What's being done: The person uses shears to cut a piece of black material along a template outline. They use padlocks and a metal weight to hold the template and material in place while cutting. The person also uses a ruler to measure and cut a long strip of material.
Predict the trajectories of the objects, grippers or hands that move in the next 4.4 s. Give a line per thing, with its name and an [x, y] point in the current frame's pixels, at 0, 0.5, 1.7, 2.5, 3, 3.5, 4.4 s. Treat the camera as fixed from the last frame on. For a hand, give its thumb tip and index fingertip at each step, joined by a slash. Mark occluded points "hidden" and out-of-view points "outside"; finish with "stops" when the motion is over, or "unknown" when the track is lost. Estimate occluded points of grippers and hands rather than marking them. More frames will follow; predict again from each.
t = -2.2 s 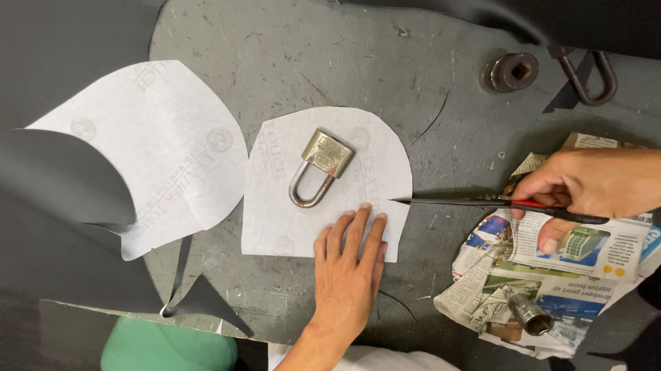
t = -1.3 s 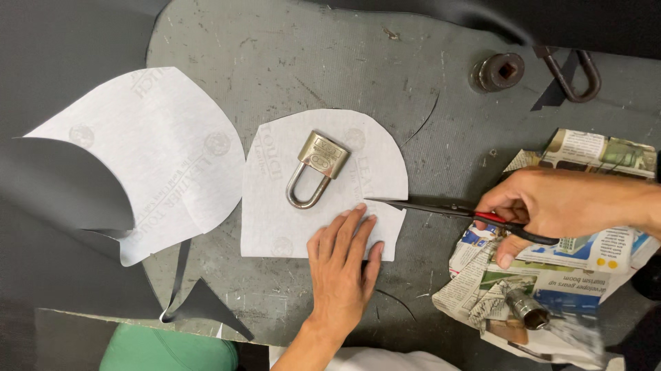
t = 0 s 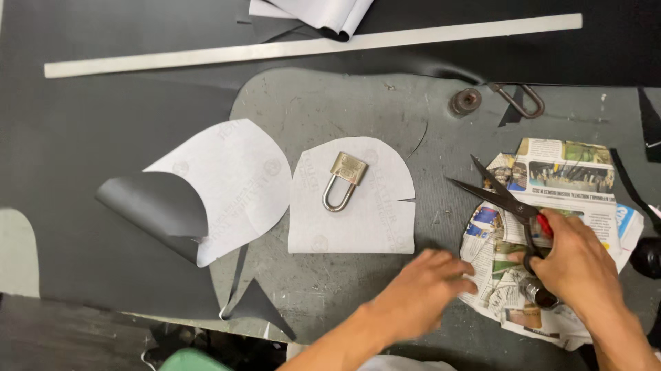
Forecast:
red and black handled shears: [518, 208] [408, 226] stops
large brass padlock: [345, 179] [312, 175] [419, 77] stops
notched black leather piece with white backing: [351, 198] [351, 198] [413, 309] [542, 298] [274, 180] [324, 207] [359, 233]
curved black leather piece with white backing: [207, 194] [176, 194] outside [274, 201] [247, 234] [234, 253] [288, 265]
left hand: [436, 313]/[472, 294] [156, 214]/[109, 192] outside [195, 189]/[182, 144] [181, 192]/[207, 181] [198, 209]/[210, 187] [234, 232]/[238, 207]
right hand: [515, 258]/[546, 212] [285, 204]/[287, 168] [423, 360]/[444, 335] outside/[638, 364] [135, 222]/[77, 212] [446, 236]/[443, 222] [450, 273]/[487, 273]

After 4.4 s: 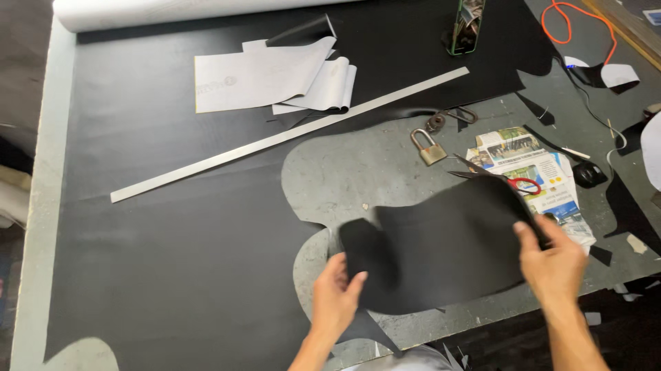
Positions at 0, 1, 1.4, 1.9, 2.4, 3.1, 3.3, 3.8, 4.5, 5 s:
red and black handled shears: [496, 176] [496, 176] [517, 163] [495, 171] [423, 265] [311, 270] [361, 287] [415, 324] [402, 275] [402, 275]
shiny chrome socket: [545, 222] [545, 222] [545, 222] [545, 222] [545, 222] [545, 222] [545, 222] [545, 222] [563, 208] [582, 198]
notched black leather piece with white backing: [439, 247] [396, 226] [416, 178] stops
curved black leather piece with white backing: [429, 263] [403, 224] hidden hidden hidden hidden hidden hidden hidden hidden
thin black scrap with triangular end: [367, 330] [367, 330] [367, 330] [367, 330] [367, 330] [367, 330] [373, 263] hidden hidden hidden
left hand: [364, 275]/[355, 257] [371, 246]/[367, 231] [380, 277]/[361, 252] [378, 289]/[378, 268] [291, 296]/[289, 282] [274, 295]/[274, 279] [281, 288]/[280, 270] [324, 289]/[325, 269] [485, 262]/[475, 244] [512, 203]/[488, 193]
right hand: [519, 227]/[537, 217] [439, 230]/[446, 207] [525, 197]/[524, 172] [515, 198]/[505, 167] [434, 297]/[423, 280] [298, 284]/[309, 289] [342, 295]/[346, 305] [391, 353]/[417, 329] [557, 215]/[565, 191] [576, 200]/[578, 182]

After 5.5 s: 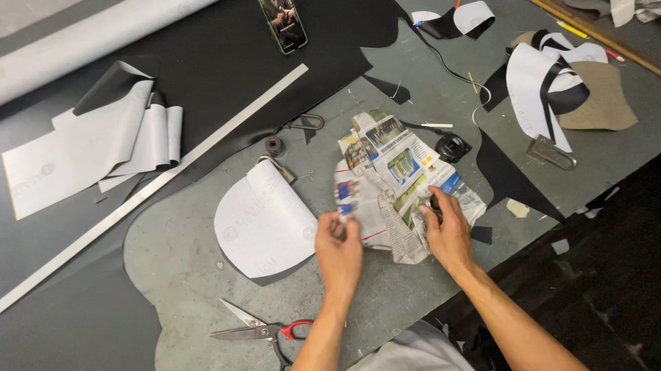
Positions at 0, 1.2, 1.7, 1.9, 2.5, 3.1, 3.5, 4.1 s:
newspaper template with blue stripe: [362, 206] outside outside outside outside outside outside outside
stack of newspaper patterns: [408, 180] [393, 190] stops
left hand: [353, 218]/[350, 216] outside outside outside outside outside outside outside
right hand: [423, 209]/[429, 187] outside outside outside outside outside outside outside

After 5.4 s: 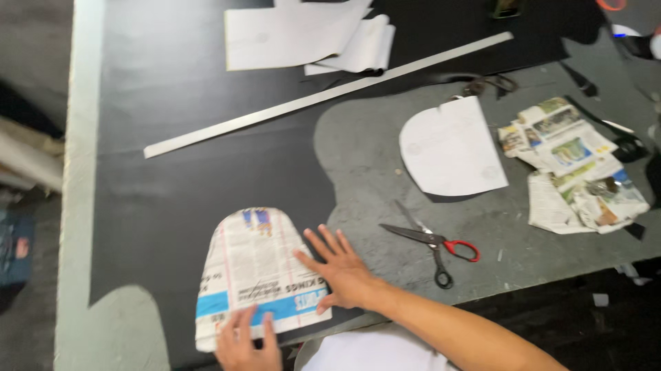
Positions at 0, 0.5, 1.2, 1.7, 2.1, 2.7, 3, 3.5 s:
large brass padlock: hidden hidden [470, 107] [435, 131] [402, 154] [342, 197] [272, 248] [266, 218]
newspaper template with blue stripe: [262, 278] [268, 274] [275, 270] stops
right hand: [322, 315]/[296, 250] [456, 195]/[455, 179] [474, 123]/[468, 97] unknown

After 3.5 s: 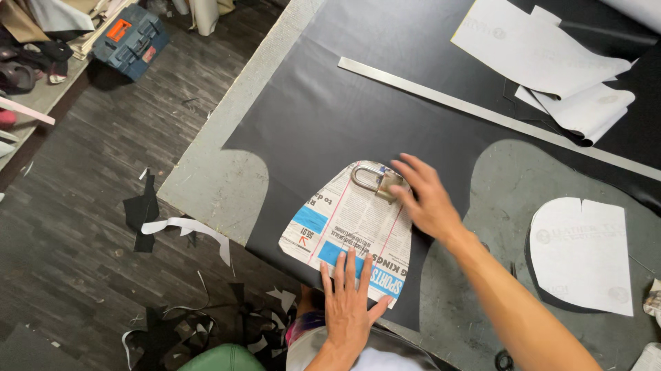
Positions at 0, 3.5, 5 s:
large brass padlock: [379, 182] [354, 167] [354, 167]
long-shackle silver padlock: hidden [622, 239] [273, 221]
newspaper template with blue stripe: [351, 229] [322, 215] [328, 218]
left hand: [389, 298]/[367, 255] [253, 227]/[244, 227] [245, 236]/[234, 239]
right hand: [396, 192]/[398, 165] [543, 255]/[558, 225] [372, 283]/[377, 283]

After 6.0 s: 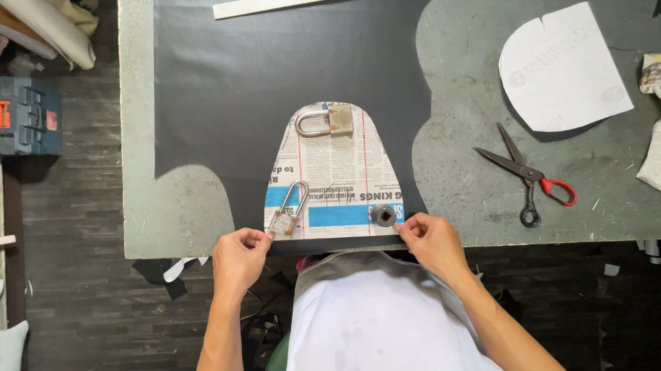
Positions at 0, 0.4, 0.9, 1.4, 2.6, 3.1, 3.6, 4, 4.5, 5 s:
large brass padlock: [328, 122] [328, 122] [335, 124] hidden [355, 117] stops
long-shackle silver padlock: [288, 212] [287, 214] hidden hidden [318, 206] stops
long metal ruler: [268, 4] [268, 4] [268, 4] [268, 4] [389, 77] [338, 256] [329, 246] [340, 250] [340, 246] [344, 245]
newspaper template with blue stripe: [334, 175] [351, 173] stops
left hand: [271, 235]/[265, 243] [274, 204]/[262, 194] [358, 137]/[344, 101] [348, 111]/[334, 96] [298, 55]/[288, 79] [217, 241]/[210, 267] [267, 249]/[251, 237] [297, 261]/[293, 238] [298, 258]/[300, 228] [300, 257]/[296, 227]
right hand: [396, 227]/[405, 238] [383, 240]/[395, 200] [391, 234]/[391, 193] [597, 165]/[607, 142] unknown

